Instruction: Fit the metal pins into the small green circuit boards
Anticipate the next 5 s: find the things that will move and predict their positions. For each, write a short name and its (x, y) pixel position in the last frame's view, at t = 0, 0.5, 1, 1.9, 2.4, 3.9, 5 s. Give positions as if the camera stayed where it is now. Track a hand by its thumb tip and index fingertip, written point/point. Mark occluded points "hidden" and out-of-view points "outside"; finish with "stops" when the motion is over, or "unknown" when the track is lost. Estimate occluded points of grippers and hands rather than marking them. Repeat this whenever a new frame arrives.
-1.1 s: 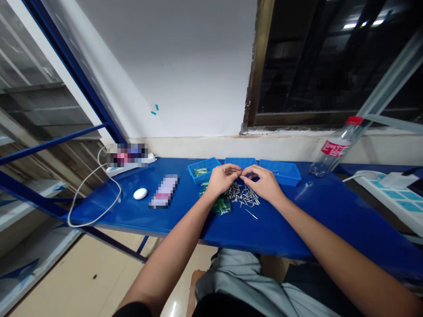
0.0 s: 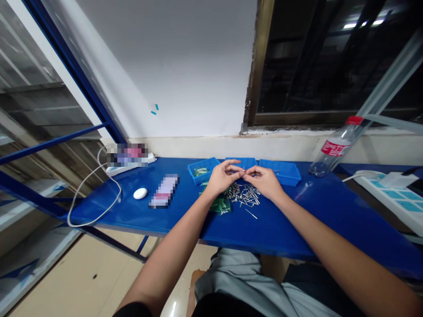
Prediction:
small metal pin: (243, 173) (243, 171) (270, 162) hidden hidden hidden hidden
left hand: (244, 174)/(241, 164) (243, 174)/(240, 164) (242, 180)/(244, 178) (236, 175)/(239, 174) (238, 177)/(241, 176) (241, 179)/(244, 174) (240, 181)/(242, 178)
right hand: (243, 176)/(245, 176) (244, 174)/(246, 172) (273, 164)/(268, 163) (240, 188)/(235, 188) (243, 185)/(239, 186) (244, 178)/(242, 178) (245, 177)/(243, 176)

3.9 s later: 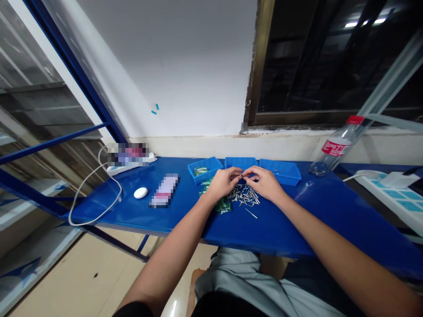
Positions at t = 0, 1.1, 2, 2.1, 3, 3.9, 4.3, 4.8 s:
left hand: (241, 179)/(245, 174) (240, 180)/(242, 178) (242, 178)/(243, 176) (241, 180)/(243, 176) (237, 170)/(238, 165) (238, 170)/(239, 167) (242, 175)/(246, 172) (241, 173)/(240, 168)
right hand: (244, 178)/(242, 177) (245, 177)/(243, 175) (244, 177)/(243, 175) (244, 176)/(244, 175) (257, 168)/(253, 168) (249, 178)/(243, 176) (248, 173)/(245, 171) (245, 174)/(243, 169)

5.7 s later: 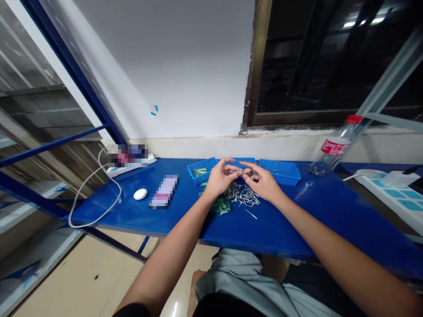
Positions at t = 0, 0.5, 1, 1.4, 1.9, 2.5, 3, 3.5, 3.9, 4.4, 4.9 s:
small metal pin: (243, 173) (243, 172) (242, 176) (242, 173) (244, 174) (277, 161) hidden hidden hidden hidden hidden
small green circuit board: hidden hidden hidden hidden hidden hidden (224, 185) (230, 183) (251, 171) stops
left hand: (241, 174)/(236, 163) (244, 174)/(243, 166) (240, 182)/(243, 169) (241, 173)/(235, 159) (243, 177)/(240, 158) (225, 171)/(233, 167) (228, 191)/(230, 181) (231, 181)/(233, 177) (251, 171)/(252, 161) (250, 172)/(246, 163) (249, 171)/(245, 162)
right hand: (245, 177)/(240, 164) (246, 174)/(244, 173) (244, 176)/(245, 179) (243, 175)/(241, 178) (244, 176)/(244, 177) (277, 166)/(277, 172) (273, 164)/(274, 168) (272, 163)/(272, 166) (254, 171)/(254, 165) stops

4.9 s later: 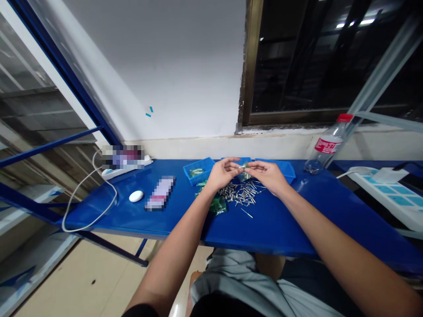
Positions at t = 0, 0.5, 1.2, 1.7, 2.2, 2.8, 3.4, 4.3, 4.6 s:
small green circuit board: (243, 173) (239, 167) (242, 170) (242, 174) (242, 170) (250, 167) (236, 168) (208, 163) hidden
left hand: (244, 171)/(241, 162) (244, 171)/(240, 165) (244, 173)/(241, 171) (243, 169)/(242, 171) (242, 171)/(241, 171) (243, 169)/(240, 168) (242, 172)/(239, 166) (205, 165)/(210, 162) (205, 164)/(206, 157)

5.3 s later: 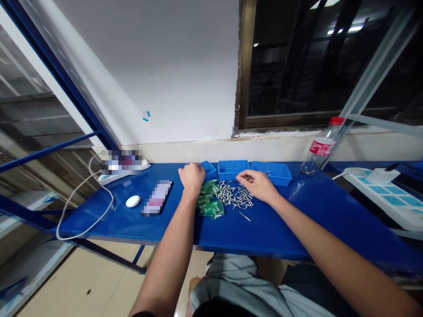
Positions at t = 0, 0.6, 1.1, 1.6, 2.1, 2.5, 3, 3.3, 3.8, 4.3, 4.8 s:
left hand: (200, 168)/(200, 167) (207, 165)/(203, 174) (231, 172)/(227, 180) (235, 175)/(236, 179) (238, 176)/(238, 176) (235, 179)/(238, 181) (239, 175)/(237, 185) (236, 178)/(238, 179) (234, 179)/(237, 177) (238, 177)/(239, 176) (235, 180)/(237, 176)
right hand: (238, 178)/(237, 180) (235, 185)/(234, 186) (235, 191)/(231, 193) (239, 184)/(234, 185) (242, 177)/(238, 176) (242, 178)/(238, 178) (242, 177)/(238, 174) (240, 177)/(237, 176) (240, 178)/(238, 175) (241, 178)/(238, 178) (238, 178)/(240, 175)

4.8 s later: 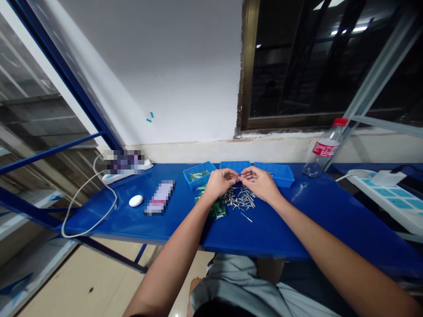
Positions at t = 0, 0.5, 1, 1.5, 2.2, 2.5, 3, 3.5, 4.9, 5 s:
left hand: (237, 181)/(239, 177) (241, 176)/(239, 181) (238, 182)/(239, 178) (239, 178)/(239, 177) (236, 181)/(238, 177) (239, 176)/(238, 178) (238, 182)/(238, 178) (237, 182)/(239, 178) (233, 188)/(238, 186) (234, 187)/(238, 187)
right hand: (240, 179)/(242, 176) (243, 179)/(240, 177) (241, 178)/(241, 177) (244, 179)/(239, 177) (242, 180)/(240, 176) (243, 179)/(239, 177) (242, 178)/(240, 177) (247, 177)/(241, 170) (247, 173)/(246, 175) (247, 173)/(246, 175)

